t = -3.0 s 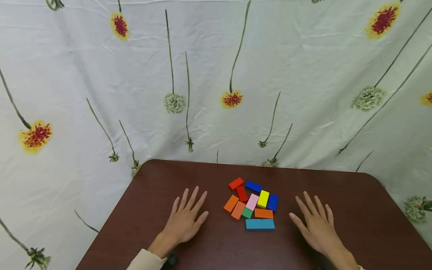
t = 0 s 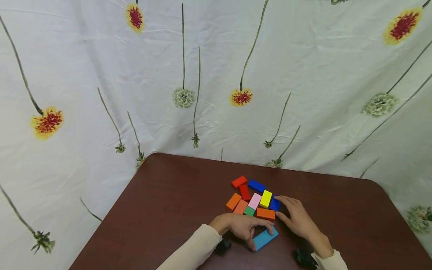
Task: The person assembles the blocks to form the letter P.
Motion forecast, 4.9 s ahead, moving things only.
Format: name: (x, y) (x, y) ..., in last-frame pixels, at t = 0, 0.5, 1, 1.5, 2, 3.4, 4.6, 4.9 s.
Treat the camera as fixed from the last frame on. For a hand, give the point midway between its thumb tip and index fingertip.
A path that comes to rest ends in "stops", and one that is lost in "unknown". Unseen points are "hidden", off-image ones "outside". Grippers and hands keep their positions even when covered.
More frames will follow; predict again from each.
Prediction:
long light blue block: (265, 238) (265, 247) (260, 245) (241, 245) (216, 246) (208, 253) stops
left hand: (256, 242) (256, 247) (253, 247) (234, 245) (211, 246) (201, 251) stops

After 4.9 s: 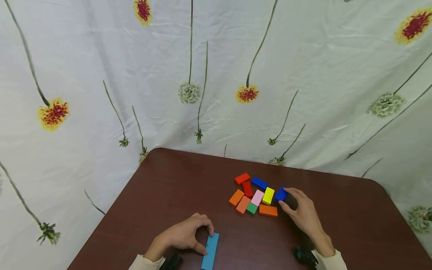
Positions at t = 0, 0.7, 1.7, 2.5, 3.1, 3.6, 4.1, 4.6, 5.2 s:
dark blue block: (281, 195) (266, 195) (241, 202) (223, 217) (219, 222) stops
right hand: (272, 195) (257, 195) (231, 203) (214, 217) (210, 222) stops

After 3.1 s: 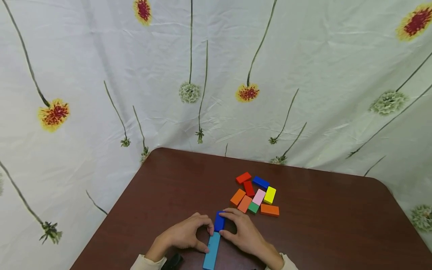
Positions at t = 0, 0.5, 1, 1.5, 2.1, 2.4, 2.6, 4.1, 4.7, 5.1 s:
right hand: (211, 222) (210, 223) (210, 223) (209, 223) (209, 223) (210, 222) (215, 215) (228, 200) (224, 199) (222, 199)

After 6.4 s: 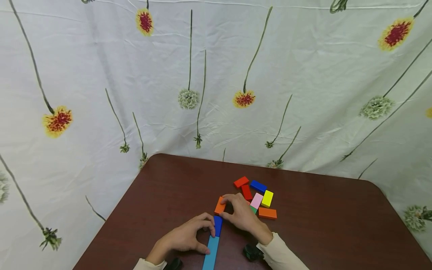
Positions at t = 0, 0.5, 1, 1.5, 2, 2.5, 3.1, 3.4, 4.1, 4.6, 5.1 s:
right hand: (212, 208) (212, 209) (212, 207) (212, 208) (211, 209) (212, 208) (222, 206) (227, 207) (230, 209) stops

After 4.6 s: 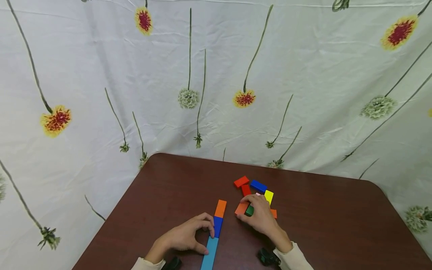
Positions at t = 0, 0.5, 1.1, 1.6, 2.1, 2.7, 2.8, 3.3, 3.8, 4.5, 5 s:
salmon orange block: (242, 208) (241, 209) (239, 206) (233, 198) (229, 191) (227, 191) (226, 192) stops
right hand: (230, 209) (231, 209) (230, 207) (223, 200) (220, 192) (218, 192) (218, 192) (217, 193) stops

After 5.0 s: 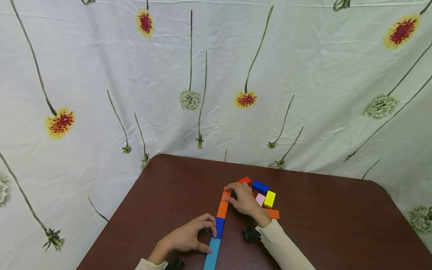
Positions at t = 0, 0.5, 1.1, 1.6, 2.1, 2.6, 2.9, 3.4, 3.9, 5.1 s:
red block: (247, 191) (247, 191) (247, 191) (247, 191) (249, 194) (248, 194) (248, 194) (246, 193) (244, 189) (234, 185)
right hand: (217, 194) (217, 194) (230, 192) (236, 194) (238, 197) (237, 196) (238, 196) (236, 194) (234, 191) (223, 185)

